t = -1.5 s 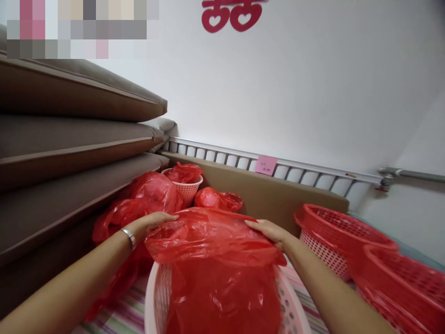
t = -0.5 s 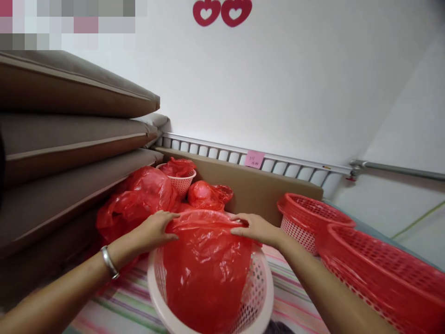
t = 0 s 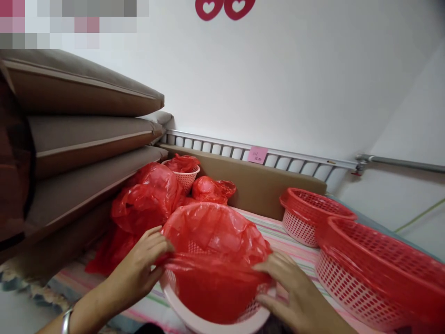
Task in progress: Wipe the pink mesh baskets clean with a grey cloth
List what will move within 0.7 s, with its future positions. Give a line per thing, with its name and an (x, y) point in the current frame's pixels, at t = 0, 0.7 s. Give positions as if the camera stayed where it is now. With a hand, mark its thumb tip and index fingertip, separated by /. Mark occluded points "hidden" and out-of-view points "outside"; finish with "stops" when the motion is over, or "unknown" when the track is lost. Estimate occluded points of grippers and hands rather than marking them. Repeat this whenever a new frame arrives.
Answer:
red plastic bag: (216, 258) (222, 264)
left hand: (165, 259)/(174, 258) (169, 275)/(174, 280)
right hand: (258, 294)/(253, 272) (276, 323)/(263, 318)

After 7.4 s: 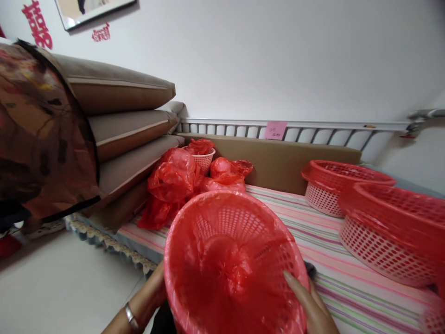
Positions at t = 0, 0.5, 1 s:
right hand: (283, 281)/(284, 258) (284, 277)/(282, 258) (285, 267)/(283, 253)

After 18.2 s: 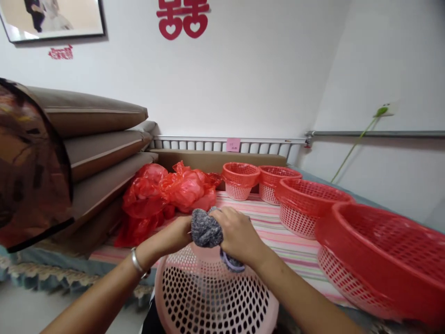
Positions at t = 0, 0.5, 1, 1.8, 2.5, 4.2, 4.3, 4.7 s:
pink mesh basket: (217, 286) (212, 279) (213, 294) (201, 275) (209, 289) (210, 289) (215, 288) (221, 287)
grey cloth: (211, 234) (246, 238) (210, 230) (245, 239) (240, 234) (231, 300) (204, 287) (210, 333)
left hand: (200, 230)/(211, 222) (185, 239)/(191, 223) (200, 231)/(211, 226) (179, 234)/(184, 222) (193, 235)/(205, 221) (193, 245)/(197, 229) (195, 247)/(198, 231) (200, 253)/(206, 233)
right hand: (226, 227)/(215, 218) (248, 240)/(251, 224) (223, 229)/(211, 214) (242, 235)/(245, 223) (242, 238)/(246, 220) (237, 291)/(236, 262) (203, 282)/(202, 256) (218, 320)/(211, 319)

